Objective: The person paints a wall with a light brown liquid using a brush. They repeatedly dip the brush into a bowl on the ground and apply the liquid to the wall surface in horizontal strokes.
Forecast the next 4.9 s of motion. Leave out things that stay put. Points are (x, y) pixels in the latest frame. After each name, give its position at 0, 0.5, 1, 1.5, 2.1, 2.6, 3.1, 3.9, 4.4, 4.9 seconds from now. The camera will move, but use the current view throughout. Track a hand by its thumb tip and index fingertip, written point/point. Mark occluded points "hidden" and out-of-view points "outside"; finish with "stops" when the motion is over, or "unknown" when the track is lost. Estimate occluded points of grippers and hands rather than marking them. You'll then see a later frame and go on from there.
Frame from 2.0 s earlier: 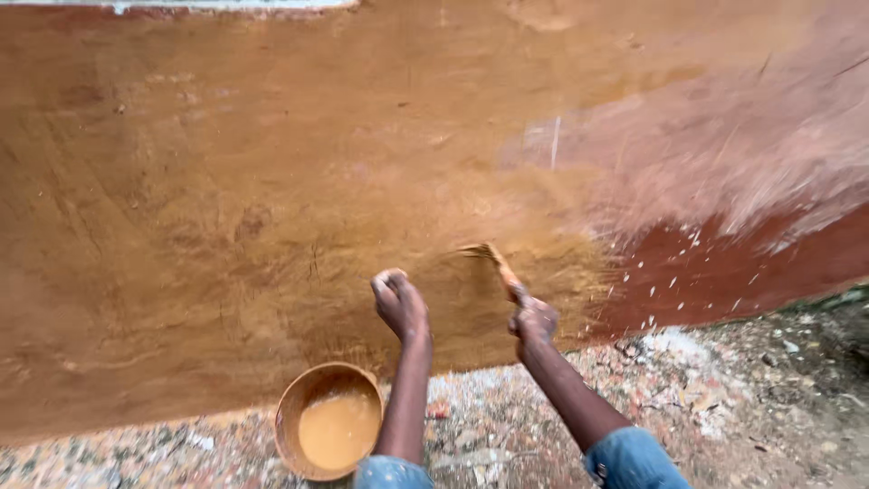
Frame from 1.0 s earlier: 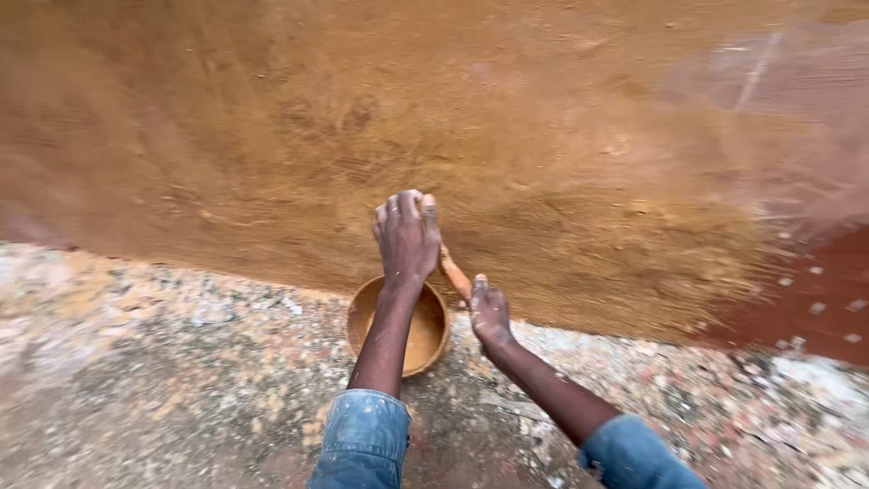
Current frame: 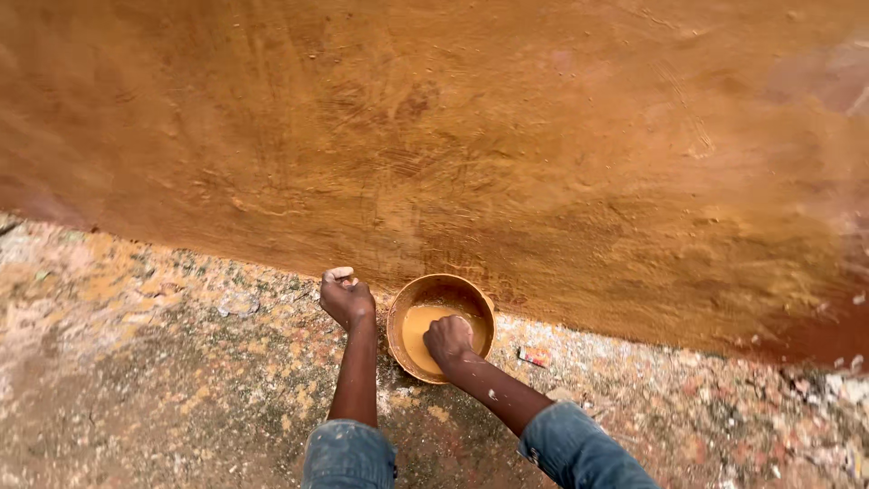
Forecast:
paint-covered brush with orange handle: (443, 317) (446, 343) (652, 224) (868, 318) (498, 278) (754, 267) (630, 236) (458, 347) (429, 352) (457, 251)
left hand: (358, 285)/(348, 274) (372, 250)/(368, 243) (484, 206)/(481, 199) (511, 219)/(512, 210) (516, 210)/(514, 204) (554, 198)/(539, 203) (531, 189)/(524, 196) (407, 242)/(403, 244) (412, 238)/(411, 239) (381, 213)/(382, 214)
right hand: (449, 345)/(455, 347) (464, 311)/(492, 330) (696, 242)/(671, 269) (830, 318)/(809, 328) (501, 297)/(508, 305) (722, 291)/(723, 298) (621, 272)/(619, 279) (474, 355)/(494, 354) (436, 357)/(455, 350) (479, 266)/(484, 265)

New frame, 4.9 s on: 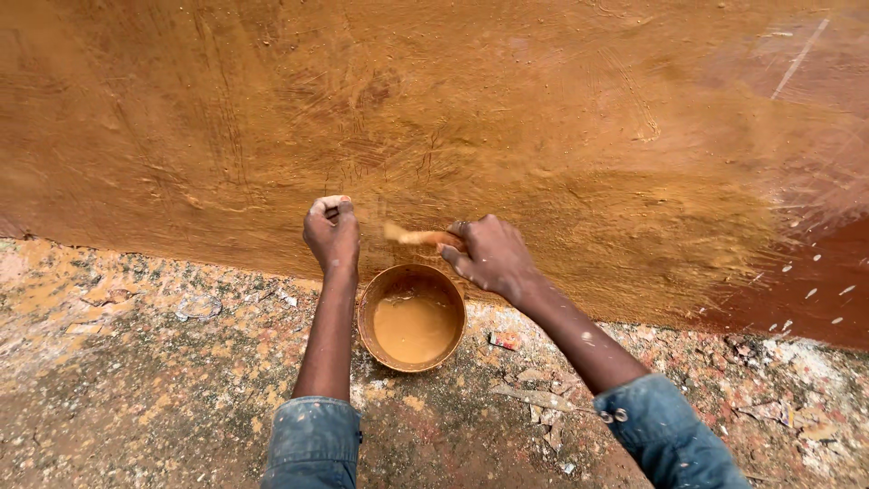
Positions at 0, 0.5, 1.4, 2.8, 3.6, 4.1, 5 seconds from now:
paint-covered brush with orange handle: (424, 238) (542, 244) (535, 269) (595, 230) (491, 252) (794, 315) (565, 259)
left hand: (346, 202)/(347, 204) (402, 201)/(401, 204) (493, 196)/(496, 202) (461, 208)/(463, 209) (484, 198)/(487, 201) (558, 228)/(560, 233) (514, 221)/(515, 221)
right hand: (446, 251)/(450, 251) (563, 255)/(573, 270) (553, 283)/(549, 286) (580, 257)/(582, 251) (503, 271)/(501, 265) (794, 337)/(779, 341) (555, 282)/(554, 289)

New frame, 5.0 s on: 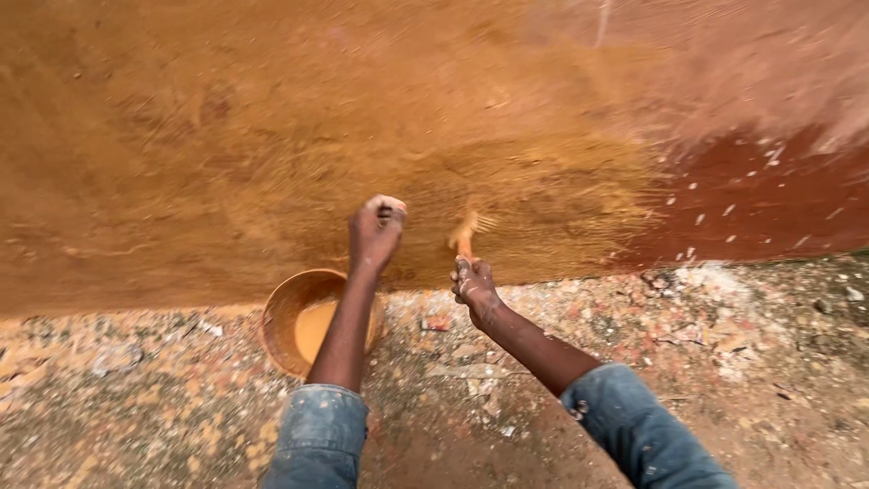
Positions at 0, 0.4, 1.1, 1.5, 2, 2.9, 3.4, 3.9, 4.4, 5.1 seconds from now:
paint-covered brush with orange handle: (464, 235) (357, 259) (298, 353) (377, 234) (662, 203) (359, 269) (625, 244) (546, 238) (331, 322) (347, 311)
left hand: (397, 211)/(400, 211) (210, 206)/(229, 214) (191, 242)/(202, 239) (282, 196)/(238, 177) (368, 194)/(334, 170) (299, 183)/(270, 174) (314, 181)/(294, 171) (311, 209)/(312, 198) (177, 194)/(183, 176) (246, 179)/(252, 172)
right hand: (459, 259)/(462, 266) (384, 294)/(380, 293) (316, 353)/(328, 357) (416, 233)/(414, 238) (685, 222)/(678, 222) (376, 275)/(367, 276) (586, 252)/(582, 249) (552, 246)/(550, 243) (375, 318)/(356, 309) (368, 293)/(365, 294)

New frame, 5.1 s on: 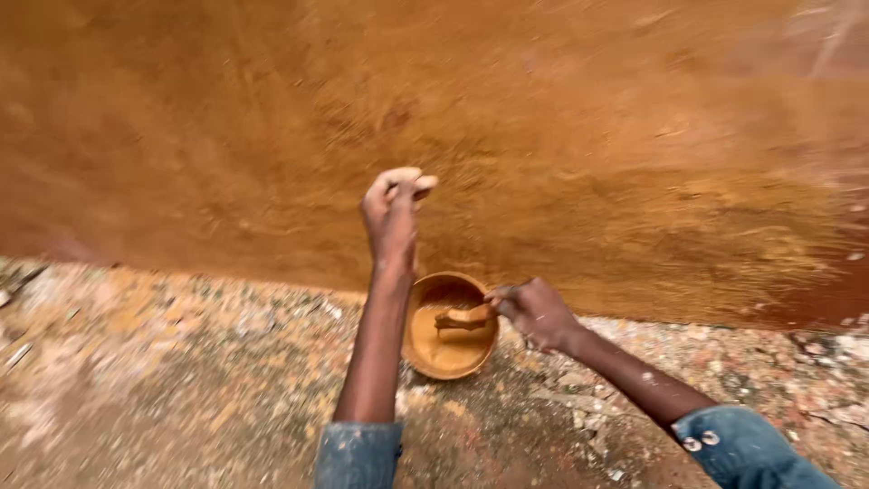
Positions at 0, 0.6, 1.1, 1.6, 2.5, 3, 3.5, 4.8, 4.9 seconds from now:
paint-covered brush with orange handle: (467, 316) (634, 268) (823, 323) (531, 278) (695, 354) (507, 254) (431, 324) (707, 258) (766, 266)
left hand: (411, 182)/(417, 175) (482, 218)/(488, 214) (493, 230)/(499, 225) (505, 221)/(510, 216) (462, 211)/(469, 222) (338, 239)/(354, 254) (389, 242)/(389, 258) (437, 217)/(447, 217) (441, 218)/(452, 217)
right hand: (492, 304)/(486, 304) (690, 283)/(677, 277) (820, 339)/(808, 340) (553, 293)/(548, 287) (708, 361)/(703, 380) (549, 278)/(547, 259) (463, 326)/(457, 312) (788, 286)/(773, 285) (830, 302)/(823, 300)

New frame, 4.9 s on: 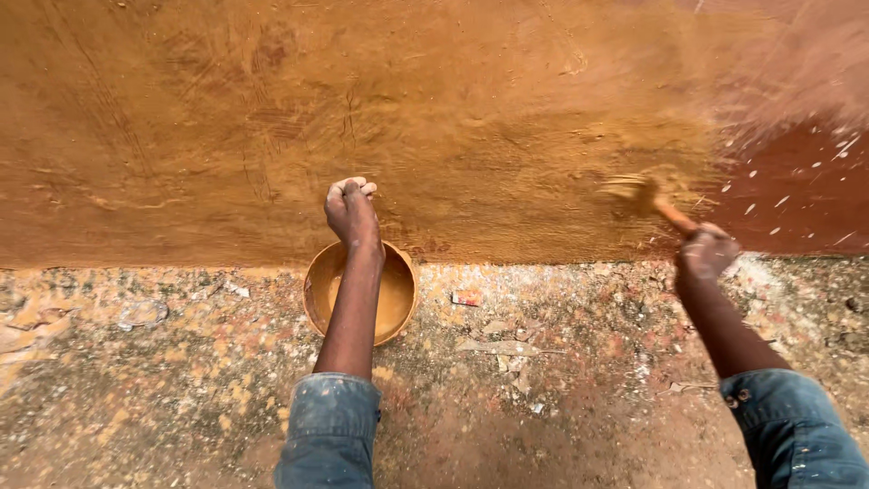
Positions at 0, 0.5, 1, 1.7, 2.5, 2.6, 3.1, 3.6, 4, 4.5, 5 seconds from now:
paint-covered brush with orange handle: (657, 202) (645, 230) (521, 236) (476, 238) (358, 303) (344, 311) (437, 234) (636, 175) (664, 218) (463, 247) (696, 215)
left hand: (350, 186)/(361, 184) (345, 203)/(352, 197) (357, 199)/(361, 193) (292, 193)/(295, 190) (252, 203)/(250, 198) (239, 199)/(242, 199) (330, 159)/(332, 164) (396, 168)/(397, 166) (427, 175)/(427, 173) (464, 149)/(465, 148) (478, 158)/(483, 162)
right hand: (707, 228)/(701, 227) (642, 260)/(644, 256) (512, 235)/(508, 247) (507, 248)/(504, 273) (360, 328)/(366, 323) (372, 315)/(378, 315) (463, 248)/(475, 260) (647, 199)/(648, 222) (653, 233)/(646, 232) (457, 248)/(462, 243) (677, 235)/(676, 241)

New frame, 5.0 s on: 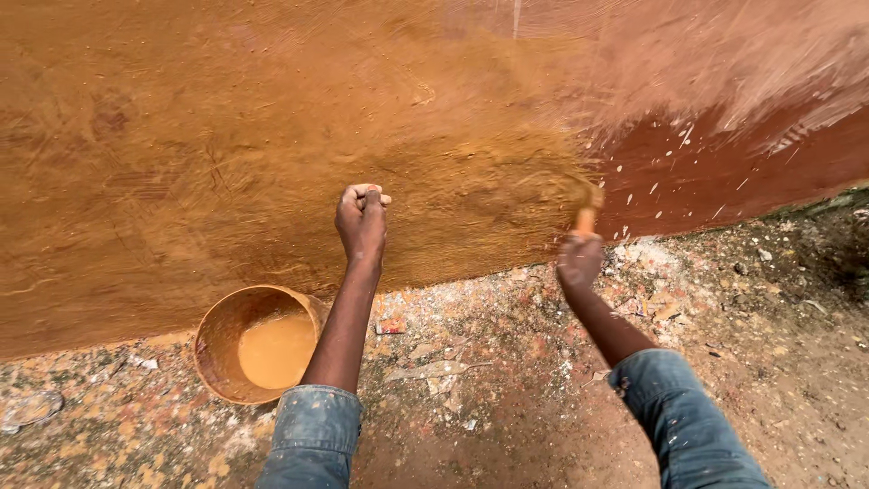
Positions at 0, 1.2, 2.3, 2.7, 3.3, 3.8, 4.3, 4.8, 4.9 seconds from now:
paint-covered brush with orange handle: (588, 213) (513, 223) (365, 289) (589, 259) (350, 292) (420, 280) (561, 260) (357, 253) (337, 240)
left hand: (372, 186)/(378, 189) (399, 203)/(402, 206) (343, 202)/(348, 201) (342, 200)/(347, 204) (322, 211)/(324, 211) (317, 216)/(320, 218) (385, 235)/(384, 237) (245, 224)/(246, 221) (199, 227)/(200, 223)
right hand: (576, 234)/(577, 238) (532, 228)/(520, 250) (384, 285)/(387, 313) (569, 266)/(576, 270) (356, 298)/(356, 295) (434, 294)/(443, 302) (547, 258)/(538, 275) (363, 266)/(363, 279) (347, 253)/(346, 266)

